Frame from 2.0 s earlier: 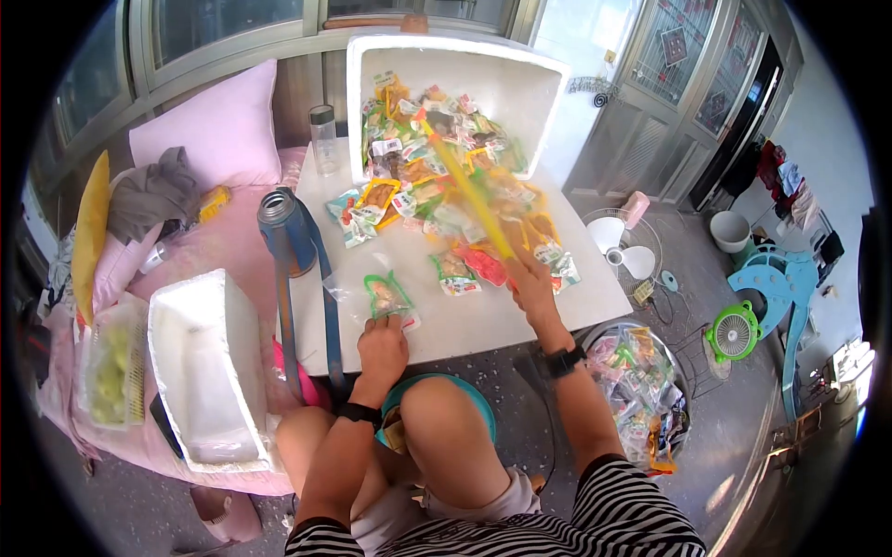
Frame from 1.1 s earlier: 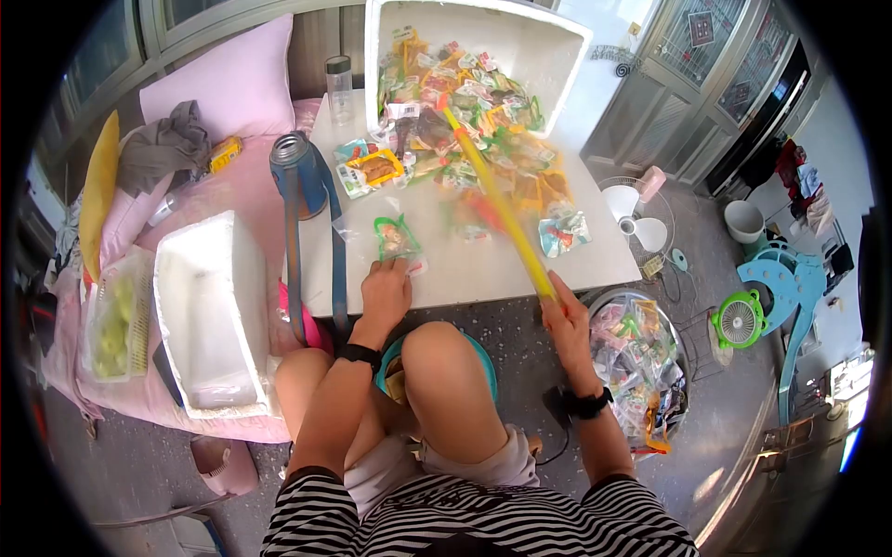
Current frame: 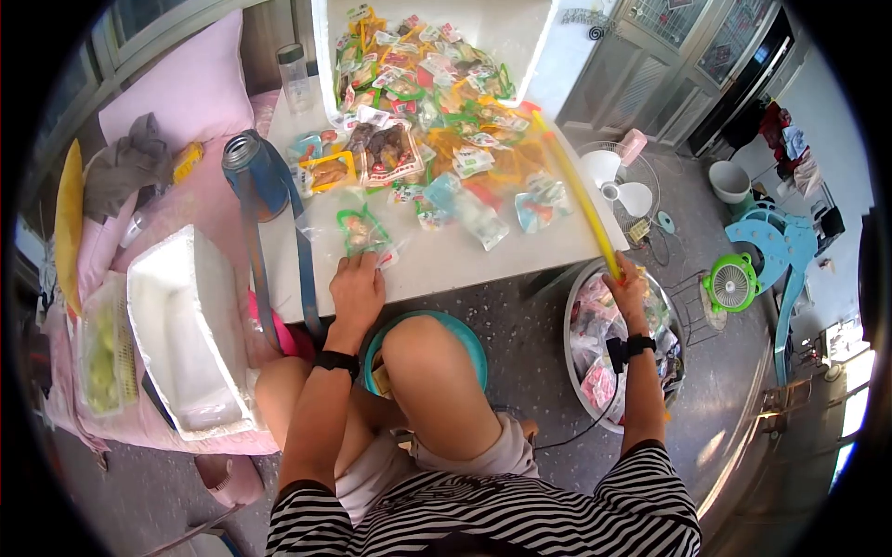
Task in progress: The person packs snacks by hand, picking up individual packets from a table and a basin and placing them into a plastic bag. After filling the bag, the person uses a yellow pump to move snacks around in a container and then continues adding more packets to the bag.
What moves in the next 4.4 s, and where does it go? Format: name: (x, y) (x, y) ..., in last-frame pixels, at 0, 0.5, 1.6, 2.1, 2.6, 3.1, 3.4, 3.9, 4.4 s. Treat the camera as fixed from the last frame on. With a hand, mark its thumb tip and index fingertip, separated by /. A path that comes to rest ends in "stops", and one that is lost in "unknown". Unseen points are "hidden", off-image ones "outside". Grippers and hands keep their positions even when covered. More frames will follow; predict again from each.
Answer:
large brown and red snack packet: (386, 150) (386, 150) (601, 382) (636, 288) (607, 296) hidden hidden hidden hidden
clear plastic bag: (348, 227) (345, 227) (370, 228) (370, 229) (370, 231) (353, 235) stops
light blue and white snack packet: (479, 217) (479, 217) (479, 217) (479, 217) (479, 217) (479, 217) (515, 238) (573, 217) (561, 226)
light blue and white snack packet: (443, 195) (443, 195) (443, 195) (443, 195) (443, 195) (443, 195) (485, 208) (531, 204) (531, 204)
left hand: (375, 272)/(374, 262) (374, 271)/(374, 259) (379, 269)/(379, 254) (378, 270)/(380, 255) (377, 274)/(376, 261) (380, 276)/(377, 274) (380, 278)/(379, 272) (370, 281)/(366, 281) (378, 283)/(372, 281)
right hand: (606, 278)/(618, 253) (431, 184)/(424, 154) (641, 375)/(630, 371) (617, 312)/(614, 306) (570, 346)/(563, 350) (479, 234)/(488, 203) (515, 234)/(509, 229) (574, 225)/(559, 234) (495, 240)/(504, 232)

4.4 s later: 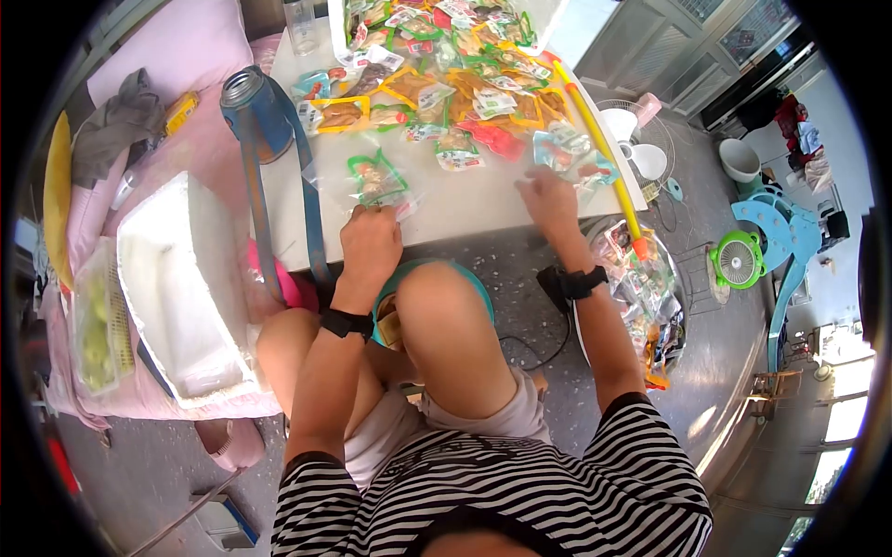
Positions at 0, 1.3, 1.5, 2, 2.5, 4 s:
clear plastic bag: (365, 177) (371, 181) (376, 187) (349, 192) stops
green snack packet: (379, 181) (374, 183) (371, 186) (348, 187) (344, 186) (328, 190)
green snack packet: (459, 150) (444, 219) (421, 211) (333, 205) (326, 202) (312, 210)
green snack packet: (429, 117) (429, 117) (429, 117) (429, 117) (429, 117) (360, 187)
left hand: (393, 226)/(387, 224) (389, 216)/(390, 205) (393, 221)/(397, 198) (388, 216)/(391, 198) (384, 218)/(387, 207) (378, 221)/(378, 198)
right hand: (520, 186)/(530, 177) (481, 216)/(467, 213) (445, 208)/(427, 205) (400, 210)/(391, 216) (439, 150)/(443, 165) (398, 204)/(392, 198)

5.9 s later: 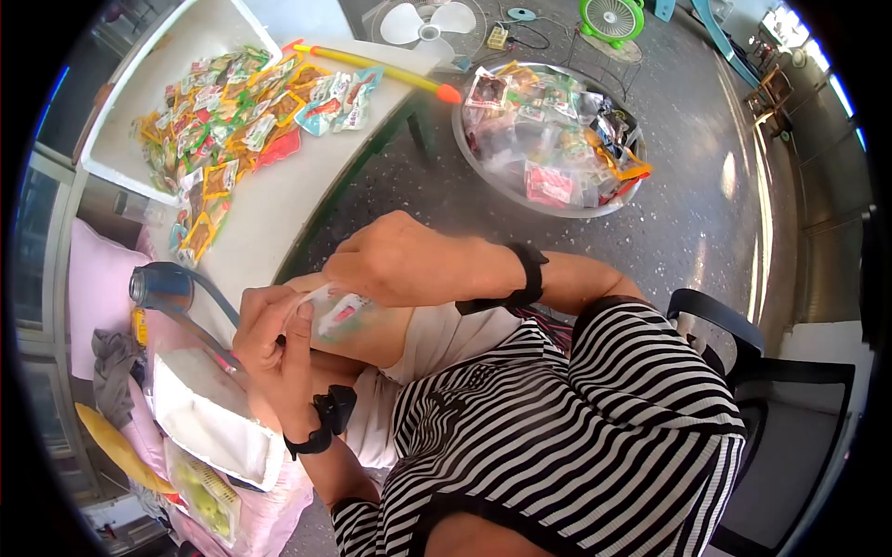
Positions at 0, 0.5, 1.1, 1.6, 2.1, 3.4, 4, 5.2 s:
clear plastic bag: (334, 312) (500, 184) (481, 122) hidden hidden hidden hidden hidden
clear plastic bag: hidden hidden hidden hidden (252, 454) (221, 267) (218, 265) (215, 272)
left hand: (304, 307)/(303, 292) (308, 319)/(306, 303) (277, 353)/(273, 342) (226, 444)/(218, 441) (237, 444)/(235, 447) (258, 253)/(253, 259) (228, 269)/(231, 275) (253, 276)/(248, 273)
right hand: (349, 298)/(338, 272) (505, 169)/(509, 175) (526, 176)/(527, 178) (475, 195)/(476, 200) (446, 208)/(448, 211) (240, 242)/(249, 245) (252, 242)/(260, 243) (255, 141)/(257, 129)

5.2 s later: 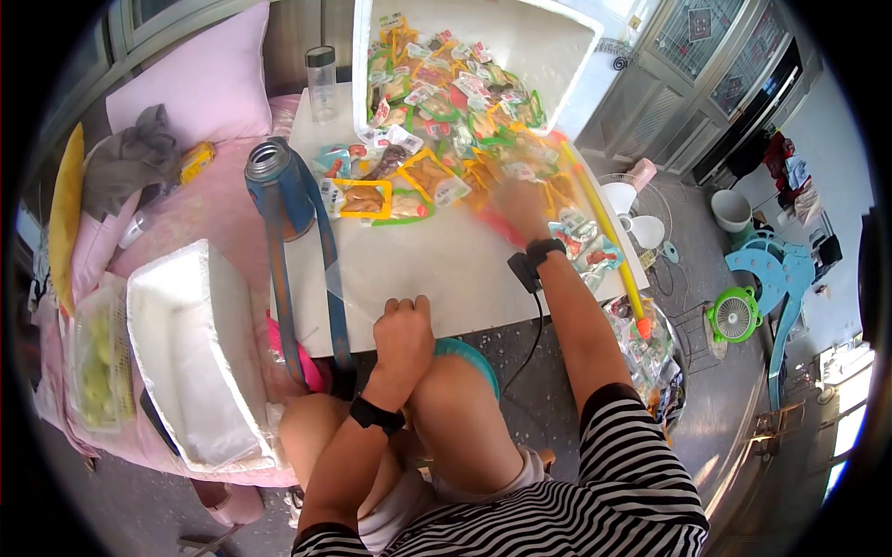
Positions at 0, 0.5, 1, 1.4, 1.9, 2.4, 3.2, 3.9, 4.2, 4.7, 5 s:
clear plastic bag: (379, 272) (379, 276) (386, 277) (414, 282) (412, 273) (402, 263) (403, 267) (401, 272) (387, 275) (380, 277) (379, 276)
orange snack packet: (495, 173) (522, 265) (487, 332) (472, 318) (430, 295) (407, 274) (411, 281) (409, 287) (391, 278) (389, 276) (384, 271)
orange snack packet: hidden hidden (491, 193) (491, 193) (491, 193) (491, 193) (523, 206) (467, 329) (400, 295) (369, 290) (369, 288)
left hand: (416, 323)/(418, 318) (423, 312)/(422, 311) (425, 316)/(426, 311) (440, 327)/(452, 308) (436, 327)/(446, 313) (428, 326)/(431, 320) (428, 320)/(428, 319) (428, 319)/(430, 310) (424, 320)/(426, 311) (428, 323)/(429, 316) (426, 328)/(428, 320)
right hand: (497, 192)/(505, 183) (558, 271)/(545, 260) (525, 316)/(506, 305) (502, 307)/(487, 296) (472, 300)/(468, 301) (511, 235)/(520, 223) (539, 214)/(543, 215) (498, 309)/(492, 320) (453, 297)/(445, 306) (427, 303)/(431, 310) (470, 277)/(472, 281)

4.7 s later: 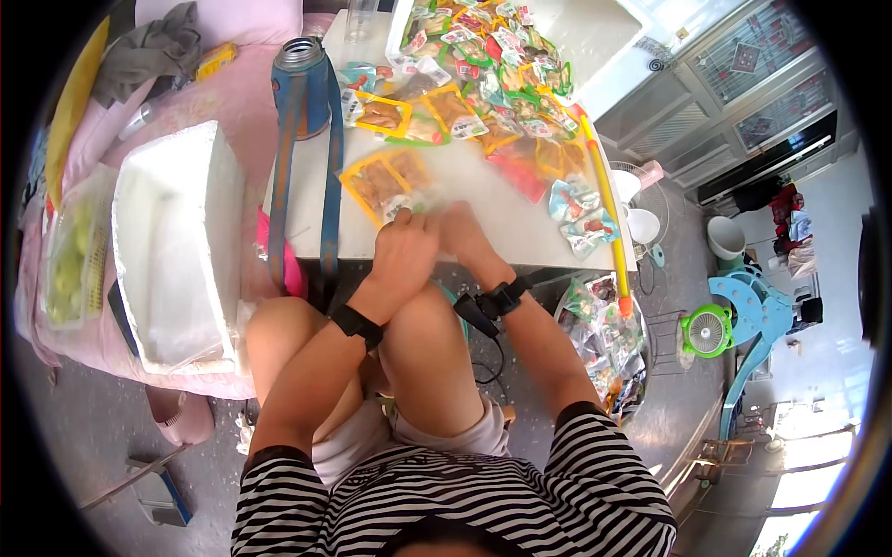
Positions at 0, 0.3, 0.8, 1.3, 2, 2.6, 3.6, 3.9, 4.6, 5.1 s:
clear plastic bag: (387, 184) (388, 185) (391, 185) (390, 185) (397, 186) (389, 182) (450, 242) (480, 348) (573, 420) (591, 343)
orange snack packet: (454, 113) (454, 113) (445, 108) (509, 241) (418, 189) (387, 179) hidden hidden hidden hidden
left hand: (425, 240)/(428, 232) (421, 245)/(426, 237) (422, 247)/(425, 239) (424, 237)/(425, 236) (425, 240)/(433, 226) (421, 241)/(427, 230) (475, 262)/(492, 252) (556, 384)/(572, 376) (536, 414)/(533, 412) (437, 392)/(434, 392)
right hand: (425, 225)/(427, 234) (475, 205)/(476, 211) (461, 133)/(450, 110) (542, 252)/(528, 245) (449, 224)/(438, 212) (442, 210)/(435, 204) (558, 256)/(572, 232) (550, 392)/(562, 371) (604, 427)/(598, 428) (618, 371)/(615, 377)

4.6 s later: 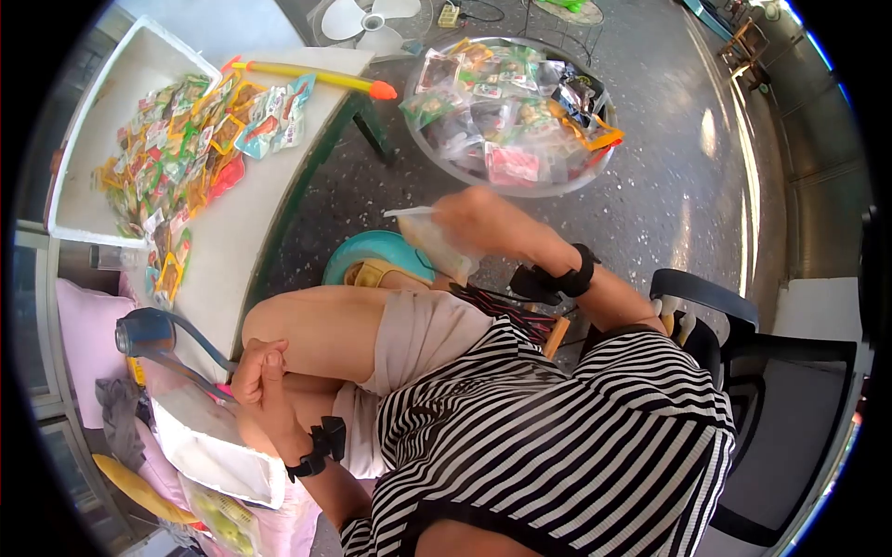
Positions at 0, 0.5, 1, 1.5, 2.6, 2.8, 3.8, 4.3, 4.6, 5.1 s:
clear plastic bag: (438, 240) (457, 125) (449, 139) (449, 139) (449, 139) (449, 139) hidden hidden hidden hidden
orange snack packet: (169, 280) (169, 280) (169, 280) (169, 280) (169, 280) (169, 280) (169, 280) (169, 280) (167, 286) (168, 227)
clear plastic bag: hidden hidden hidden (258, 472) (192, 303) (198, 286) (184, 305) (198, 310) stops
left hand: (276, 352)/(283, 347) (242, 400)/(250, 397) (237, 455)/(236, 450) (249, 463)/(249, 464) (204, 308)/(194, 311) (224, 294)/(218, 300) (214, 303)/(209, 309) (231, 314)/(226, 309) (232, 314)/(228, 310) (225, 306)/(225, 309)
right hand: (441, 223)/(448, 226) (506, 108)/(519, 112) (487, 189)/(493, 194) (453, 201)/(458, 206) (209, 289)/(219, 291) (207, 285)/(220, 288) (209, 269)/(211, 263) (169, 272)/(172, 258) (171, 299)/(158, 288) (149, 239)/(164, 231)

